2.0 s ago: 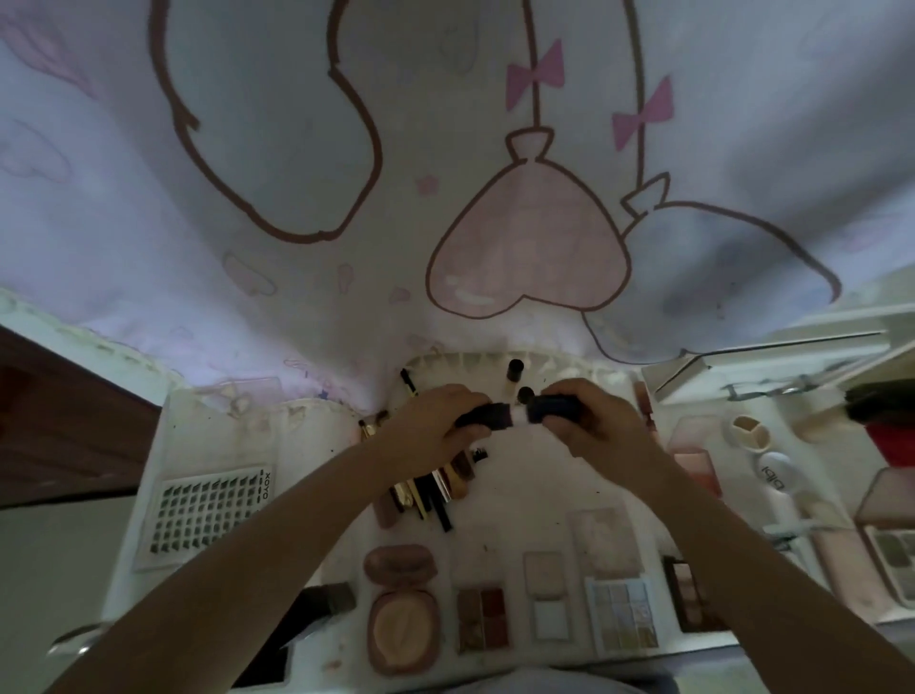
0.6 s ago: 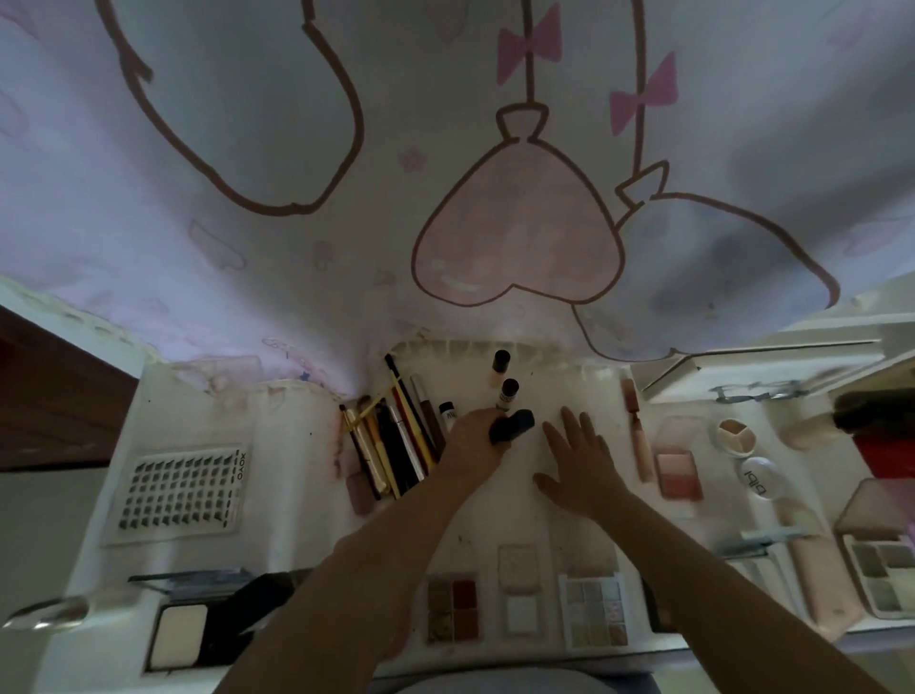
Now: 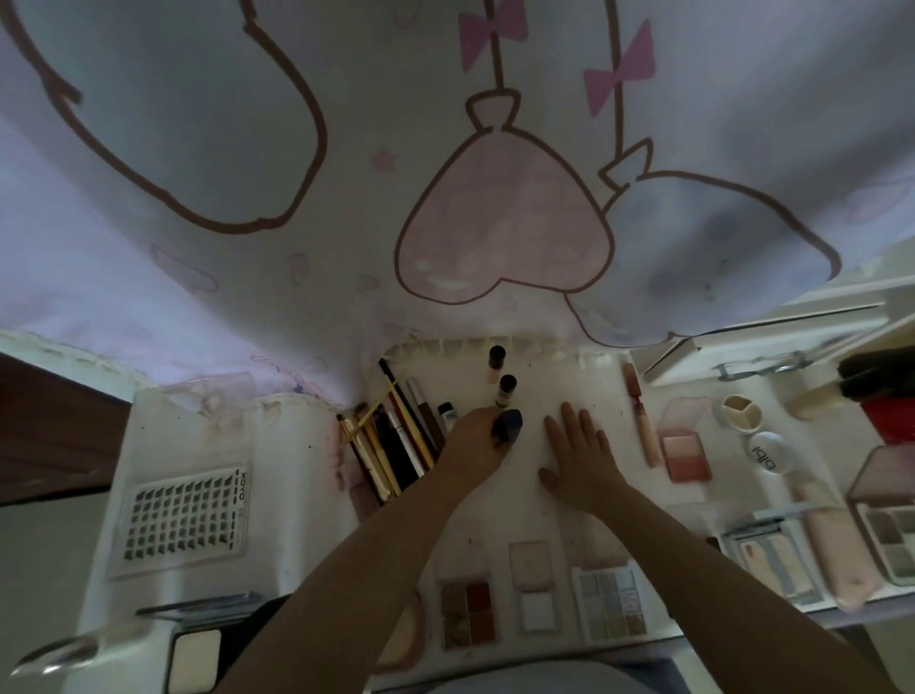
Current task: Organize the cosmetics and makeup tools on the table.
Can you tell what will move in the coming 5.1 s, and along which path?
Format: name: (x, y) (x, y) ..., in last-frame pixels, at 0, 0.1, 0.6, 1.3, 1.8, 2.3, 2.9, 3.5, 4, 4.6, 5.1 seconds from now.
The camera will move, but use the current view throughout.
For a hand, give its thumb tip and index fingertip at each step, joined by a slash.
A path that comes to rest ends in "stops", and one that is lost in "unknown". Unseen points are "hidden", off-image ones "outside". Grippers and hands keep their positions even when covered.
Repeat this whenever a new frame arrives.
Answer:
pale tube with black cap: (448, 416) (448, 416) (474, 418) (542, 423) (588, 478) (593, 495) (569, 521) (542, 493) (545, 497) (513, 460) (513, 457)
left hand: (505, 434)/(510, 434) (493, 437)/(506, 411) (445, 436)/(464, 417) (532, 408)/(556, 409) (594, 475)/(574, 454) (596, 501)/(575, 513) (573, 515)/(560, 532) (537, 492)/(518, 487) (542, 498)/(522, 506) (518, 463)/(506, 453) (516, 464)/(497, 440)
right hand: (537, 464)/(549, 406) (537, 464)/(549, 406) (550, 454)/(557, 409) (554, 451)/(572, 463) (584, 419)/(632, 489) (576, 441)/(627, 504) (585, 514)/(578, 522) (546, 480)/(546, 495) (550, 492)/(535, 491) (560, 467)/(557, 422) (557, 462)/(556, 425)

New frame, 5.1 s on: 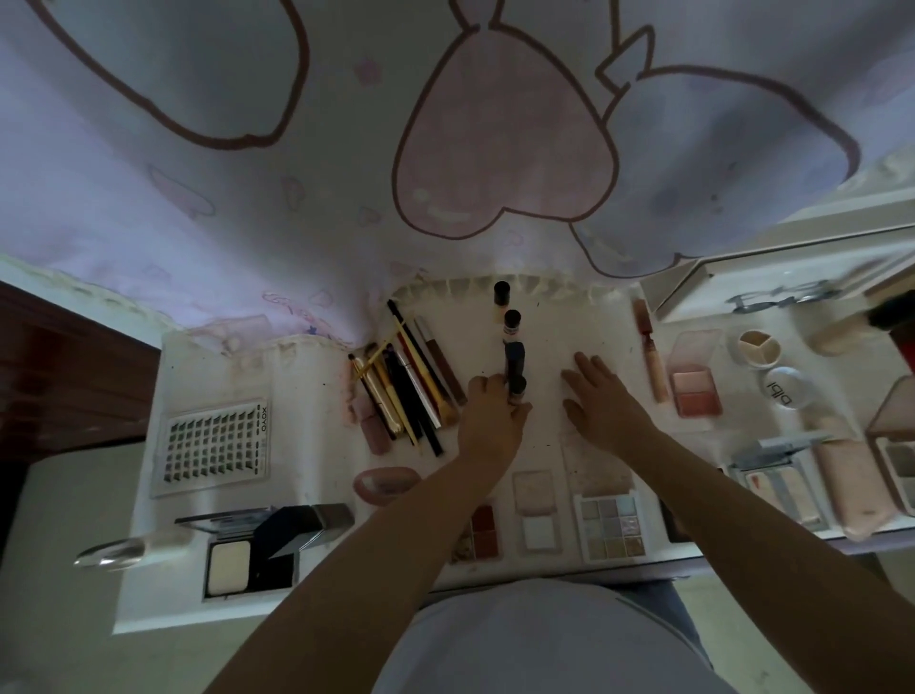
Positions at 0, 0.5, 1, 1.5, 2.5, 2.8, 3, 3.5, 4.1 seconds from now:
brown lip gloss with silver cap: (440, 359) (433, 335) (437, 316) (509, 330) (607, 299) (602, 298) (589, 286) (601, 304) (638, 369)
left hand: (520, 397)/(503, 376) (455, 366)/(434, 367) (427, 336)/(431, 350) (496, 336)/(499, 348) (582, 285)/(560, 295) (572, 291)/(548, 309) (559, 290)/(535, 306) (565, 303)/(537, 321) (628, 364)/(624, 392)
right hand: (563, 397)/(563, 362) (569, 400)/(561, 358) (544, 390)/(559, 347) (569, 309)/(552, 307) (623, 243)/(628, 294) (626, 244)/(640, 291) (616, 277)/(594, 225) (638, 291)/(632, 280) (722, 347)/(708, 325)

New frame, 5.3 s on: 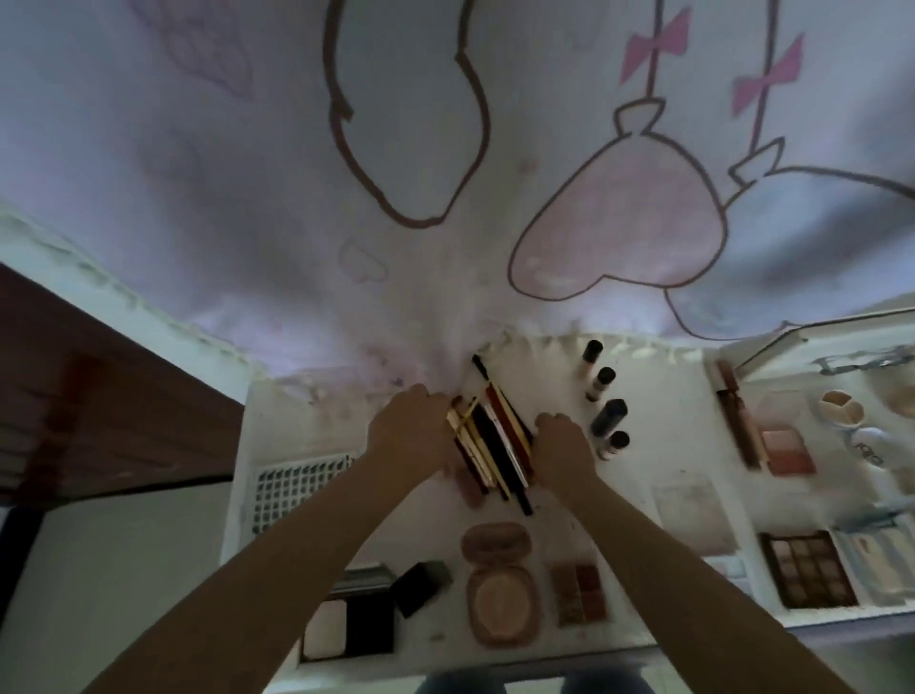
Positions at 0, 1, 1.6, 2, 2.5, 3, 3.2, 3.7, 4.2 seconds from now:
long black eyebrow pencil: hidden (667, 293) (616, 224) (709, 220) (702, 301) (713, 419) (727, 465) (708, 435) (730, 418)
left hand: (445, 412)/(440, 399) (806, 323)/(689, 320) (738, 203)/(630, 244) (829, 221)/(692, 257) (796, 301)/(690, 323) (735, 382)/(731, 405) (709, 422)/(715, 438) (700, 395)/(686, 418) (700, 358)/(686, 353)
right hand: (542, 434)/(539, 430) (810, 315)/(833, 332) unknown

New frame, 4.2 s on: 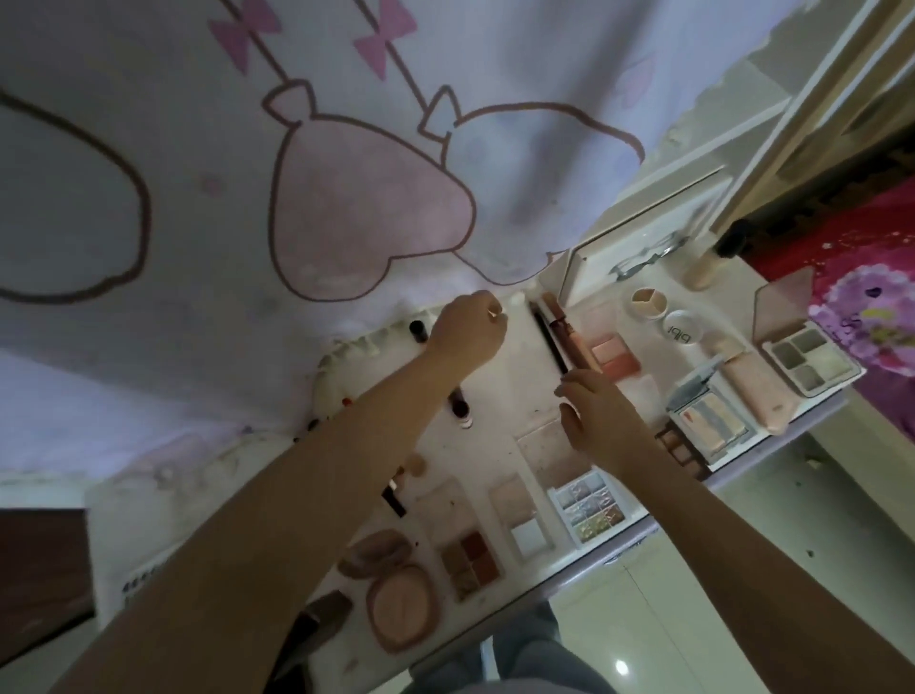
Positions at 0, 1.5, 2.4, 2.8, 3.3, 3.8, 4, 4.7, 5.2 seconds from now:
wide yellow makeup brush: hidden (539, 362) (522, 355) stops
thin yellow makeup brush: hidden hidden (428, 393) (499, 368) (487, 370) stops
red eyeliner pen: (368, 430) (368, 430) (368, 430) (368, 430) (433, 395) (388, 407) (353, 417) (354, 407) (403, 414)
left hand: (496, 309)/(491, 306) (339, 437)/(339, 424) (394, 404)/(392, 394) (364, 401)/(384, 368) (408, 373)/(423, 362) (365, 404)/(374, 408) (342, 393)/(345, 418) (362, 386)/(336, 419) (417, 381)/(411, 397)
right hand: (564, 407)/(559, 412) (510, 320)/(510, 320) (473, 394)/(451, 383) (515, 375)/(528, 379) (546, 416)/(547, 418) (390, 414)/(410, 387) (364, 397)/(401, 407) (442, 345)/(422, 360) (470, 354)/(452, 373)

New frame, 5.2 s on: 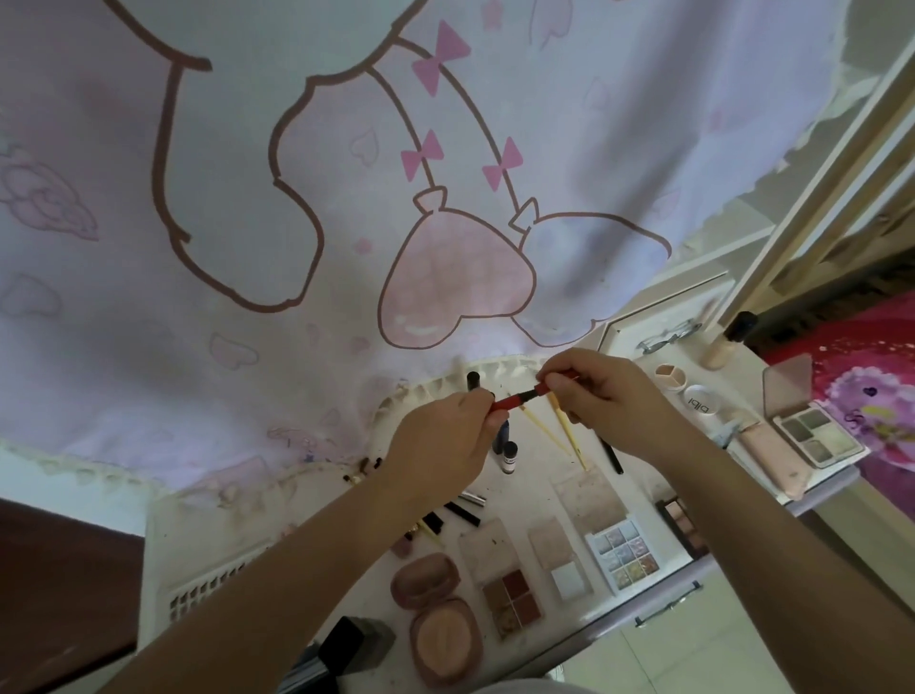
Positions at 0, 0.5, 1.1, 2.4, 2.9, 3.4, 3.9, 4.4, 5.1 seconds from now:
red eyeliner pen: (509, 402) (591, 441) (552, 418) stops
slim silver mascara: (469, 498) (469, 498) (469, 498) (469, 341) (493, 228) (471, 32) (454, 91) (472, 286) (573, 380)
left hand: (502, 395)/(490, 413) (586, 451)/(581, 456) (564, 445)/(544, 443) (451, 349)/(434, 361) (469, 230)/(465, 275) (470, 80)/(452, 92) (448, 119)/(427, 135) (477, 301)/(482, 318) (531, 389)/(531, 394)
right hand: (545, 375)/(535, 386) (601, 392)/(584, 378) (630, 449)/(621, 439) (492, 289)/(504, 330) (520, 183)/(538, 205) (506, 14)/(523, 43) (509, 123)/(496, 46) (550, 241)/(537, 227) (581, 415)/(582, 426)

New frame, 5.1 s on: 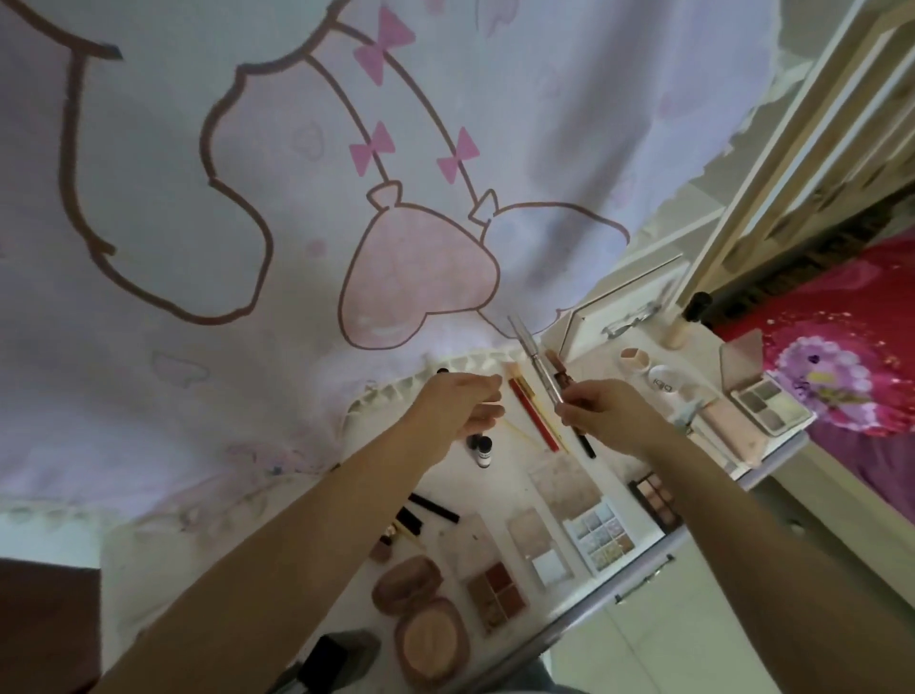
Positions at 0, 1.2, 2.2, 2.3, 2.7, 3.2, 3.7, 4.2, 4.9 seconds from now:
slim silver mascara: (543, 372) (518, 412) (512, 398) stops
black eyeliner pen: (430, 507) (428, 481) (410, 378) (407, 381) (413, 387) (445, 401) (488, 421) (509, 406) (511, 414)
thin black makeup pencil: hidden hidden hidden hidden hidden hidden hidden (400, 515) (391, 493)
left hand: (502, 384)/(503, 389) (404, 490)/(407, 485) (393, 380)/(376, 408) (396, 380)/(378, 410) (398, 389)/(375, 429) (421, 432)/(442, 423) (463, 466)/(472, 471) (408, 464)/(408, 458) (353, 467)/(362, 462)
right hand: (553, 405)/(555, 416) (512, 419)/(521, 434) (481, 328)/(492, 361) (481, 328)/(492, 359) (465, 349)/(480, 375) (455, 383)/(443, 396) (493, 405)/(486, 418) (500, 388)/(513, 398) (505, 393)/(510, 393)

